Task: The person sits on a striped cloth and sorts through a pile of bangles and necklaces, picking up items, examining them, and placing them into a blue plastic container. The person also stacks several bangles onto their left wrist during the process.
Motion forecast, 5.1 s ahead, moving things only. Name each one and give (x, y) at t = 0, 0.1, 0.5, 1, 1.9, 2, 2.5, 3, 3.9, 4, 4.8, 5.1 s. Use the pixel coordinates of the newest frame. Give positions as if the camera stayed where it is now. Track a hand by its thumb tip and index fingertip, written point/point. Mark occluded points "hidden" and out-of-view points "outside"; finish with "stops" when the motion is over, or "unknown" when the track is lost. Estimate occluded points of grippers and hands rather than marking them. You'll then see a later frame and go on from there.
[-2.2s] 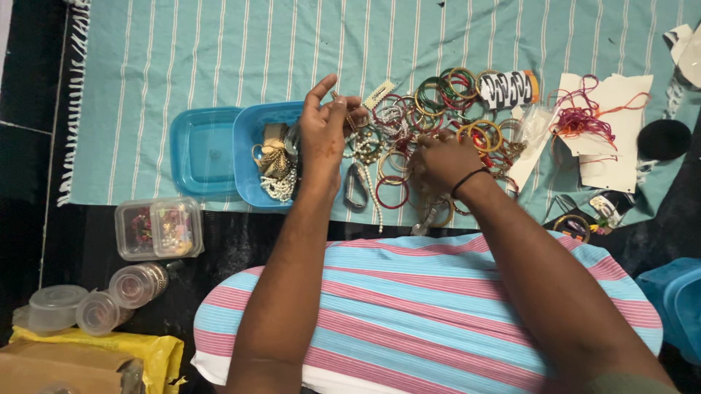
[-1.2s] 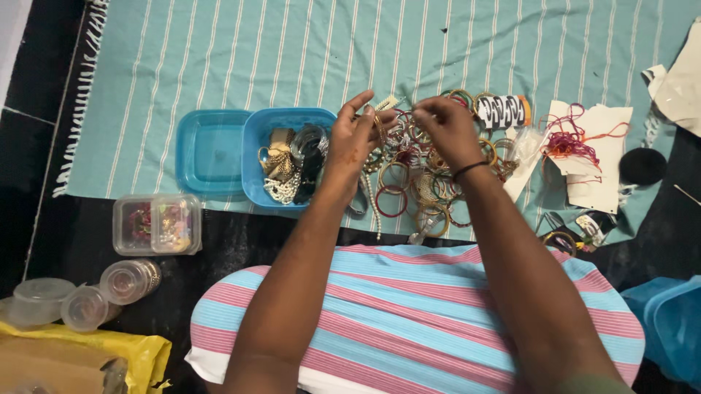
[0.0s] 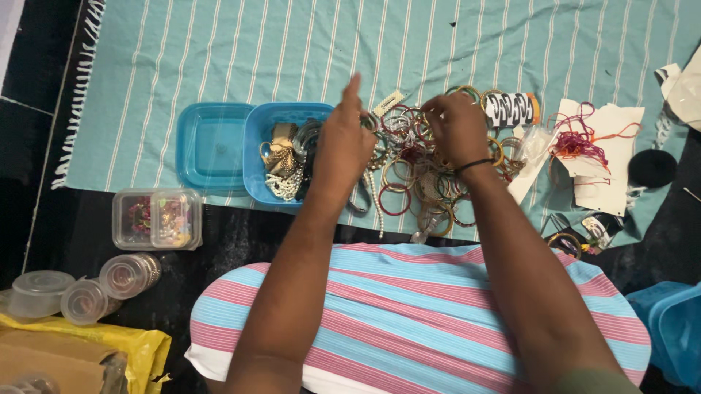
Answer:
stack of red, green and gold bangles: (369, 123) (375, 129) (365, 117) (368, 116) (376, 119) (377, 120) (377, 116) (378, 117) (375, 117) (374, 114) (383, 123) (386, 125)
left hand: (369, 129)/(350, 70) (369, 138)/(363, 78) (375, 130)/(359, 92) (354, 105)/(348, 88) (362, 103)/(362, 90) (365, 103)/(366, 90) (362, 102)/(363, 89) (363, 101)/(364, 89) (380, 109)/(364, 89) (383, 111)/(365, 87) (362, 101)/(371, 91) (365, 101)/(375, 92)
right hand: (423, 116)/(422, 110) (417, 128)/(410, 123) (412, 124)/(415, 119) (392, 129)/(393, 121) (423, 124)/(429, 125) (417, 116)/(421, 116) (429, 108)/(438, 104) (422, 144)/(429, 135) (489, 103)/(491, 97) (486, 112)/(489, 104) (458, 124)/(459, 99) (456, 123)/(461, 109)

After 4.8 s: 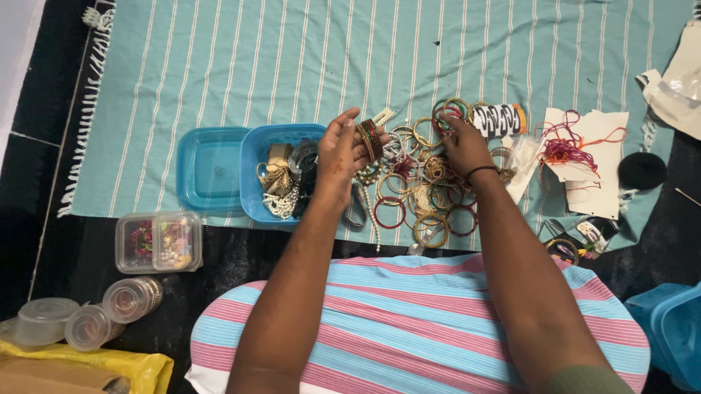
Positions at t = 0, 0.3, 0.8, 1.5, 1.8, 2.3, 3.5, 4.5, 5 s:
stack of red, green and gold bangles: (370, 140) (373, 141) (379, 147) (396, 152) (393, 152) (396, 151) (386, 149) (393, 150) (393, 145)
left hand: (349, 119)/(358, 111) (352, 120)/(362, 111) (354, 125)/(367, 116) (366, 134)/(380, 123) (372, 135)/(381, 126) (373, 132)/(385, 123) (349, 122)/(375, 111) (344, 123)/(387, 108) (339, 123)/(383, 106)
right hand: (444, 139)/(443, 115) (443, 138)/(446, 125) (445, 122)/(448, 119) (470, 119)/(474, 115) (463, 146)/(462, 132) (457, 137)/(460, 133) (469, 131)/(468, 124) (452, 144)/(456, 141) (414, 140)/(414, 127)

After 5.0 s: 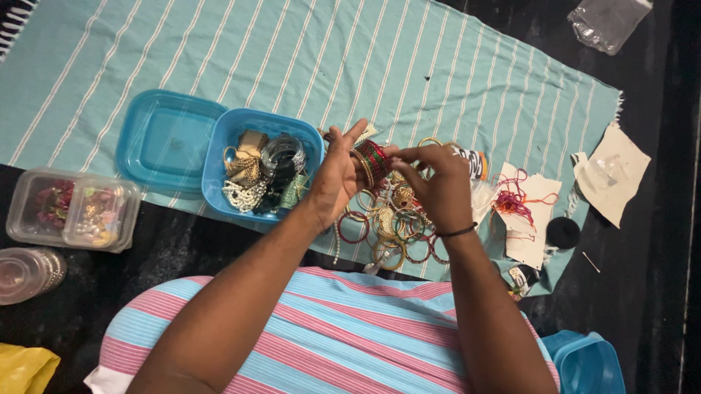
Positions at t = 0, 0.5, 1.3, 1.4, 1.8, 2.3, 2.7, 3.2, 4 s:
stack of red, green and gold bangles: (370, 163) (379, 173) (344, 151) (350, 153) (360, 160) (363, 156) (362, 154) (337, 139) (339, 142)
thin gold bangle: hidden hidden hidden hidden (398, 165) (385, 146) (386, 147) hidden hidden
left hand: (329, 127)/(363, 121) (337, 138)/(377, 121) (298, 112)/(343, 96) (302, 114)/(347, 98) (312, 122)/(361, 106) (316, 124)/(362, 106) (307, 121)/(359, 102) (279, 107)/(331, 84) (286, 109)/(334, 88)
right hand: (395, 164)/(398, 152) (388, 199)/(384, 144) (419, 167)/(421, 160) (404, 177)/(409, 170) (408, 160)/(411, 162) (404, 150)/(413, 148) (406, 153)/(413, 154) (387, 195)/(392, 192) (359, 206)/(360, 192)

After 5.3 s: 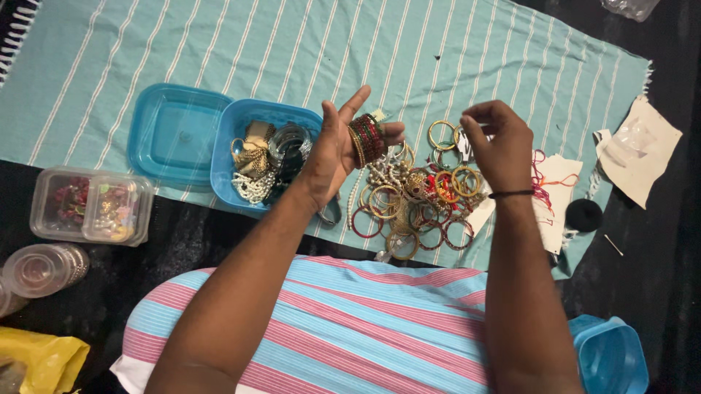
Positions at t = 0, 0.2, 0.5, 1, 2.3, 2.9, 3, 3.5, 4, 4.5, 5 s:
stack of red, green and gold bangles: (367, 139) (362, 139) (369, 139) (377, 143) (362, 145) (365, 146) (365, 145) (373, 152) (387, 166) (378, 148) (363, 141)
left hand: (320, 104)/(365, 89) (316, 103)/(362, 88) (319, 105)/(368, 89) (323, 106)/(377, 90) (312, 110)/(358, 96) (317, 113)/(363, 98) (317, 113)/(363, 98) (324, 116)/(373, 104) (342, 128)/(388, 119) (327, 116)/(379, 102) (305, 108)/(360, 92)
right hand: (460, 122)/(466, 118) (458, 149)/(462, 144) (439, 171)/(447, 167) (446, 135)/(450, 133) (430, 199)/(435, 193) (436, 218)/(437, 208) (438, 215)/(434, 201) (441, 184)/(445, 177) (411, 175)/(422, 166) (409, 185)/(411, 180) (369, 239)/(370, 235)

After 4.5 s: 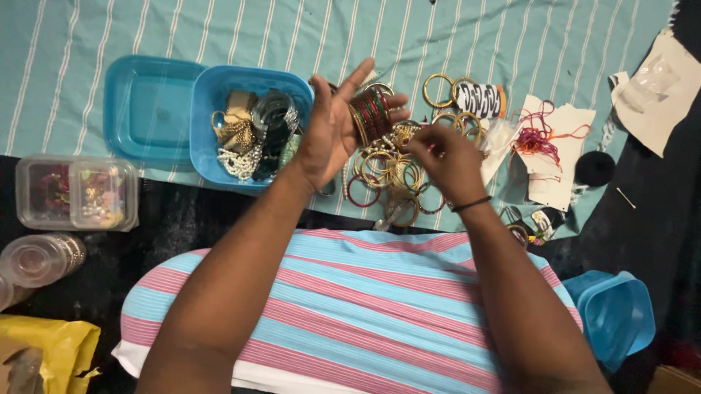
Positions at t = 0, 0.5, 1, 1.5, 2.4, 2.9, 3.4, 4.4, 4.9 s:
stack of red, green and gold bangles: (370, 116) (353, 109) (369, 125) (371, 124) (378, 131) stops
red glass bangle: (363, 192) (361, 200) (425, 107) hidden hidden hidden hidden hidden hidden
left hand: (309, 83)/(371, 64) (285, 76)/(348, 54) (317, 86)/(369, 73) (311, 86)/(369, 71) (315, 87)/(380, 78) stops
right hand: (409, 154)/(411, 149) (371, 213)/(372, 208) (433, 128)/(440, 126) (412, 184)/(424, 177) (433, 141)/(440, 135) (466, 134)/(472, 127) (442, 175)/(447, 170) (456, 149)/(460, 139) (461, 122)/(466, 118)

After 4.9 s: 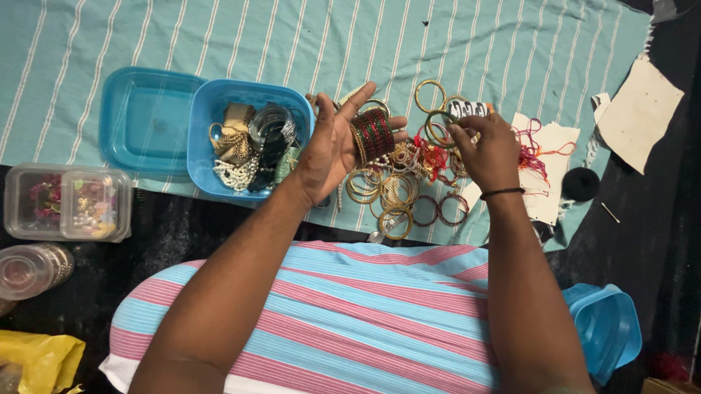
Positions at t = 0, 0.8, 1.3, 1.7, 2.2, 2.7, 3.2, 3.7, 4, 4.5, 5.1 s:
stack of red, green and gold bangles: (372, 137) (375, 137) (382, 149) (380, 148) (319, 92) (335, 104) (328, 99) (336, 101) (346, 107) (354, 117) (358, 121)
green glass bangle: (442, 128) (392, 130) hidden hidden hidden hidden hidden hidden hidden hidden hidden
dark green glass bangle: hidden hidden hidden hidden hidden hidden hidden hidden hidden (416, 146) (409, 131)
thick gold bangle: hidden hidden hidden hidden (402, 138) (402, 138) (407, 144) (422, 132) (422, 132) (422, 132) hidden
left hand: (315, 95)/(373, 86) (313, 97)/(375, 85) (322, 102)/(385, 92) (318, 97)/(381, 89) (219, 56)/(302, 25) (247, 70)/(325, 40) (240, 69)/(315, 36) (249, 64)/(325, 39) (269, 72)/(337, 47) (286, 80)/(349, 58) (292, 83)/(355, 65)
right hand: (452, 131)/(457, 127) (403, 152)/(415, 105) (400, 173)/(396, 120) (426, 140)/(427, 104) (492, 110)/(491, 101) (400, 180)/(409, 150) (415, 154)/(422, 144) (490, 117)/(495, 107) (485, 128)/(490, 124) (423, 150)/(431, 142) (424, 138)/(430, 131)

